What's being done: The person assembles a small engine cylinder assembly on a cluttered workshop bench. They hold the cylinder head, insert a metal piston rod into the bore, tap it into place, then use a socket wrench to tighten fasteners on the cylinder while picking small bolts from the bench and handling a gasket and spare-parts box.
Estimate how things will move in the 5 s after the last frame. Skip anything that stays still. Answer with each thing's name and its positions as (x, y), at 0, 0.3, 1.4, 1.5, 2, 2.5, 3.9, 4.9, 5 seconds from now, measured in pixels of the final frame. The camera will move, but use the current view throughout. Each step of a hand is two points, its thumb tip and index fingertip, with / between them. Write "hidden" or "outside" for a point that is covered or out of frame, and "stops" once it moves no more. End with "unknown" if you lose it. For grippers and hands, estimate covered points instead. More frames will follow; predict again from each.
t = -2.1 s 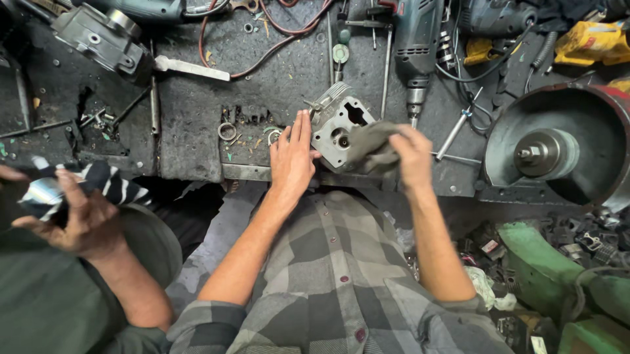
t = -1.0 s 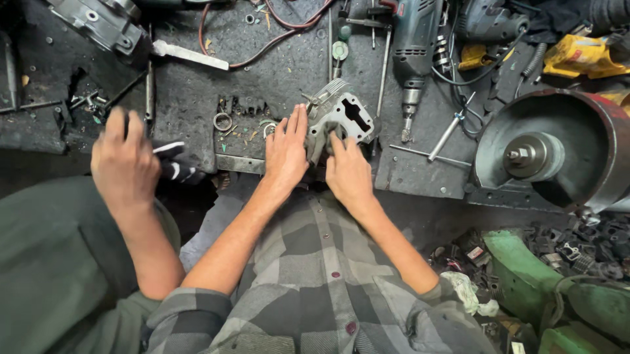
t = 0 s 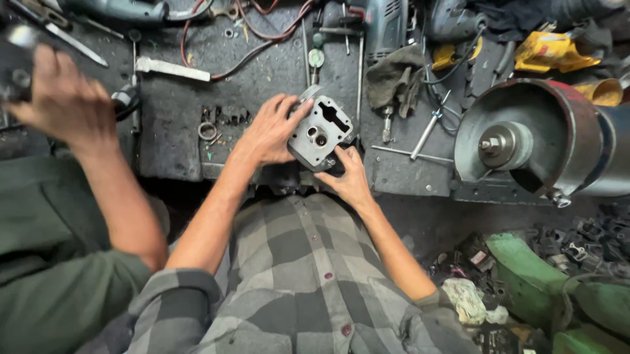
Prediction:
silver cylinder head: (321, 131) (310, 147) (286, 158) (284, 162) (272, 170) stops
long thin metal rod: (305, 54) (305, 54) (305, 54) (305, 54) (305, 54) (306, 75) (242, 49) stops
left hand: (302, 153)/(310, 94) (301, 176)/(278, 112) (295, 188)/(254, 149) (290, 191)/(255, 154) (272, 200)/(252, 168) (275, 198)/(256, 162) stops
right hand: (317, 176)/(334, 145) (327, 189)/(337, 154) (316, 179)/(320, 158) (310, 178)/(312, 163) (314, 139)/(324, 143) (320, 128)/(330, 134) (307, 69)/(318, 71) (308, 170)/(302, 170) (304, 168)/(298, 169)

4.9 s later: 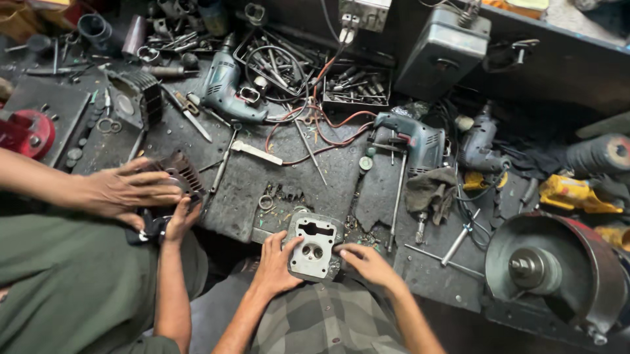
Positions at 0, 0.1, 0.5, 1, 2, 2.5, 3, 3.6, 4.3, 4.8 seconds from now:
silver cylinder head: (313, 247) (312, 246) (320, 242) (347, 217) (353, 213) stops
dirty grey-brown rag: (431, 193) (431, 193) (431, 193) (431, 193) (431, 193) (436, 195) (350, 253) (366, 280) (339, 277) (330, 260)
steel T-handle tool: (456, 245) (456, 245) (456, 245) (456, 245) (302, 206) (288, 244) (314, 257) (334, 285) (321, 268) (304, 281)
small blue-rimmed cutter head: (468, 227) (468, 227) (468, 227) (468, 227) (311, 182) (312, 229) hidden hidden hidden hidden
left hand: (307, 275)/(299, 237) (305, 275)/(300, 237) (313, 270)/(309, 234) (335, 251)/(332, 206) (303, 206)/(324, 205) (307, 250)/(310, 238) (333, 260)/(336, 249) (354, 290)/(356, 280) (342, 295)/(325, 278) (301, 301)/(299, 295)
right hand: (342, 255)/(336, 254) (339, 253)/(332, 253) (349, 241)/(342, 249) (428, 242)/(442, 238) (395, 233)/(405, 220) (442, 191)/(442, 185) (346, 276)/(352, 245) (379, 290)/(376, 276) (338, 301)/(324, 286) (320, 298)/(316, 284)

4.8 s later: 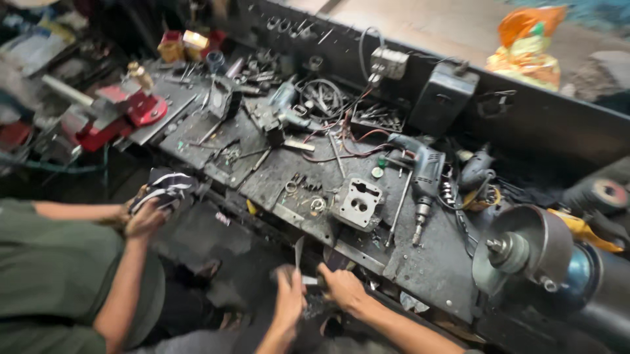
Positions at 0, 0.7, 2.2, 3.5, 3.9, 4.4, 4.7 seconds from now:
dirty grey-brown rag: (335, 264) (423, 261) (442, 263) stops
steel T-handle tool: (307, 280) (285, 348) (304, 299) (311, 269) (313, 243) (308, 230) (285, 207)
small blue-rimmed cutter head: hidden outside (327, 309) (333, 277) (337, 253) (342, 239) (351, 161)
left hand: (301, 273)/(300, 271) (268, 317)/(275, 332) (289, 269)/(293, 285) (296, 240)/(299, 253) (297, 215)/(301, 228) (292, 198)/(295, 209) (271, 177)/(274, 185)
right hand: (318, 289)/(317, 276) (404, 267)/(427, 240) (328, 320)/(333, 302) (336, 275)/(337, 269) (339, 257)/(343, 240) (336, 226)/(336, 226) (336, 145)/(344, 146)

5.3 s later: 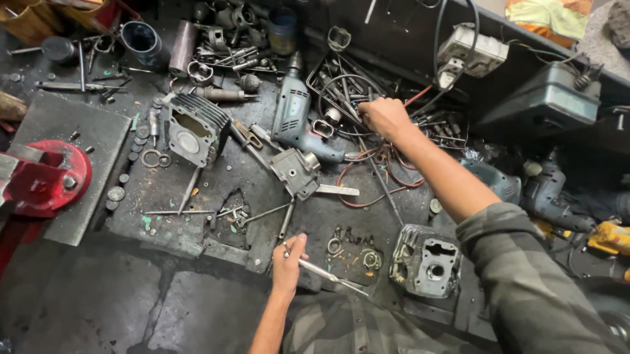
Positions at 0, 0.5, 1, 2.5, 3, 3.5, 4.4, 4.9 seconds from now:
steel T-handle tool: (317, 269) (319, 263) (315, 241) (409, 293) (387, 274) (399, 274) (408, 268) (410, 269)
small silver cutter head: hidden hidden (411, 172) (450, 278) (424, 285) (424, 290) (431, 278) (432, 277)
left hand: (302, 238)/(303, 255) (300, 233)/(303, 249) (317, 253)/(315, 232) (411, 302)/(406, 284) (375, 243)/(384, 262) (398, 242)/(395, 267) (398, 238)/(403, 256) (399, 238)/(405, 255)
right hand: (360, 117)/(357, 111) (358, 112)/(362, 107) (414, 172)/(406, 166) (450, 284)/(448, 272) (424, 295)/(428, 280) (432, 290)/(418, 297) (452, 267)/(438, 291) (451, 267)/(440, 294)

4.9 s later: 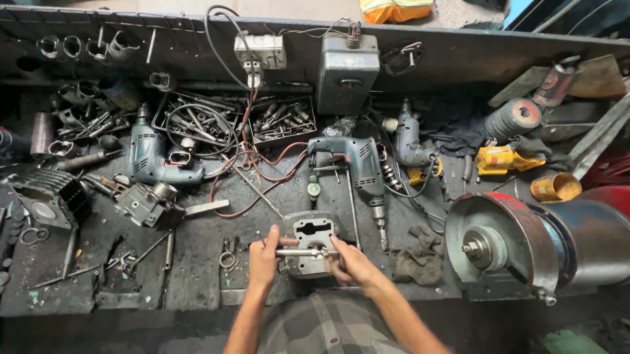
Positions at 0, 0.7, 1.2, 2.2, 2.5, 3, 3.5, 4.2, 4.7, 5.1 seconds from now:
steel T-handle tool: (296, 253) (298, 251) (301, 249) (299, 249) (301, 249) (325, 235) (377, 218) (371, 213) (355, 218) (354, 220)
small silver cutter head: (321, 253) (320, 251) (323, 249) (320, 249) (320, 247) (338, 218) (385, 196) (372, 203) (355, 203) (353, 203)
left hand: (275, 228)/(295, 242) (279, 229)/(294, 244) (281, 228)/(296, 243) (280, 229)/(296, 243) (280, 228)/(296, 243) (322, 253)/(321, 228) (265, 220)/(264, 177) outside outside outside
right hand: (335, 237)/(333, 267) (338, 234)/(329, 262) (334, 231)/(331, 259) (336, 231)/(330, 253) (335, 231)/(323, 247) (312, 280)/(312, 226) (364, 234)/(358, 205) (352, 238)/(343, 220) (350, 237)/(341, 222) (341, 243)/(339, 222)

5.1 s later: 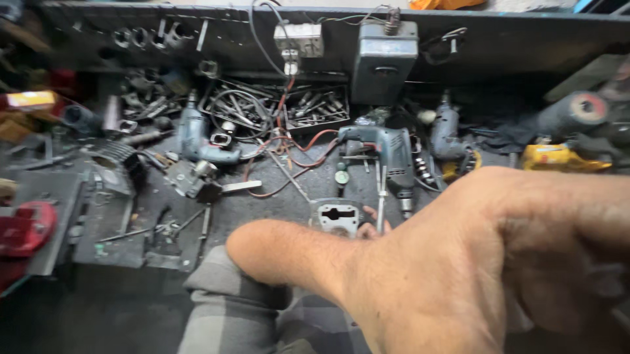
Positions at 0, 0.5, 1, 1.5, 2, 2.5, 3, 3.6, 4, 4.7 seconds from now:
silver cylinder head: (338, 218) (338, 218) (338, 218) (335, 228) (345, 232) (347, 232) (347, 230) (348, 234) (348, 233) (349, 223)
steel T-handle tool: (381, 211) (382, 210) (384, 208) (388, 254) (365, 259) (363, 266) (363, 274) (363, 278) (363, 270) (354, 258)
small silver cutter head: (382, 195) (377, 208) (371, 221) (365, 235) (350, 242) (353, 248) (354, 254) (356, 258) (354, 252) hidden
left hand: (620, 249)/outside (420, 235)/(444, 224) (335, 228)/(348, 198) (313, 222)/(307, 207) (338, 209)/(350, 200) (348, 209)/(356, 206) (347, 210)/(355, 206) (347, 211)/(354, 208) (347, 211)/(355, 208) (347, 220)/(349, 216)
right hand: (366, 233)/(366, 213) (399, 225)/(387, 214) (396, 217)/(375, 198) (383, 260)/(383, 244) (362, 263)/(364, 251) (360, 271)/(363, 259) (358, 277)/(364, 268) (359, 281)/(367, 270) (361, 278)/(368, 270) (362, 277)/(360, 249)

